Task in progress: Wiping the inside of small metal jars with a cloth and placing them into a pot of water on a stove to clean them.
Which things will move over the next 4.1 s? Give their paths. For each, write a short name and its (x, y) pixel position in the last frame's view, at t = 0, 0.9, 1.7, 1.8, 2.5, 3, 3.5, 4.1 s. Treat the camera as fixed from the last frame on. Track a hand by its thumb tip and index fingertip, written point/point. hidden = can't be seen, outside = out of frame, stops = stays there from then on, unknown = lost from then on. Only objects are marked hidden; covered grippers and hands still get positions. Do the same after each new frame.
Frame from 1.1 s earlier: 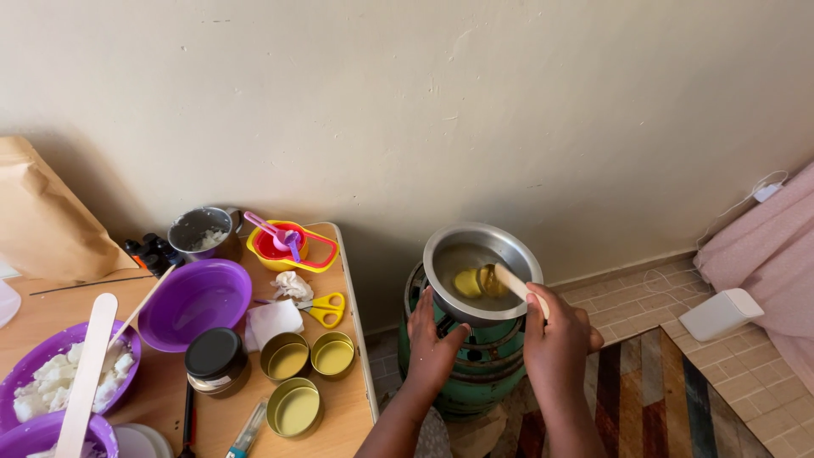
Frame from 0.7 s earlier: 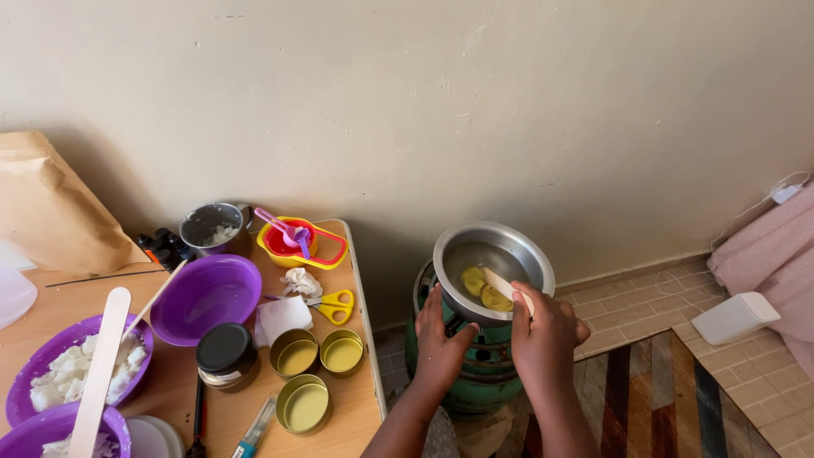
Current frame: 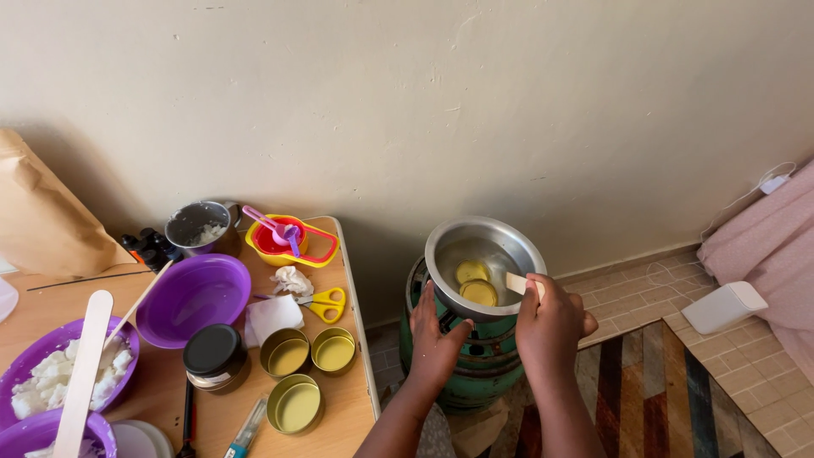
flat wooden stirring stick: (523, 286) (499, 282) (521, 281) (518, 278) (506, 287) (502, 287) (516, 291) (508, 297)
small gold metal tin: (472, 274) (459, 273) (456, 271) (456, 268) (462, 277) stops
small gold metal tin: (478, 294) (474, 293) (467, 290) (469, 288) (486, 295) (489, 292) (487, 282) (489, 278)
right hand: (531, 289)/(525, 281) (534, 285)/(520, 275) (542, 277)/(525, 275) (550, 280)/(531, 274) (536, 293)/(522, 283) (513, 301)/(502, 286) (532, 294)/(522, 286) (520, 303)/(512, 293)

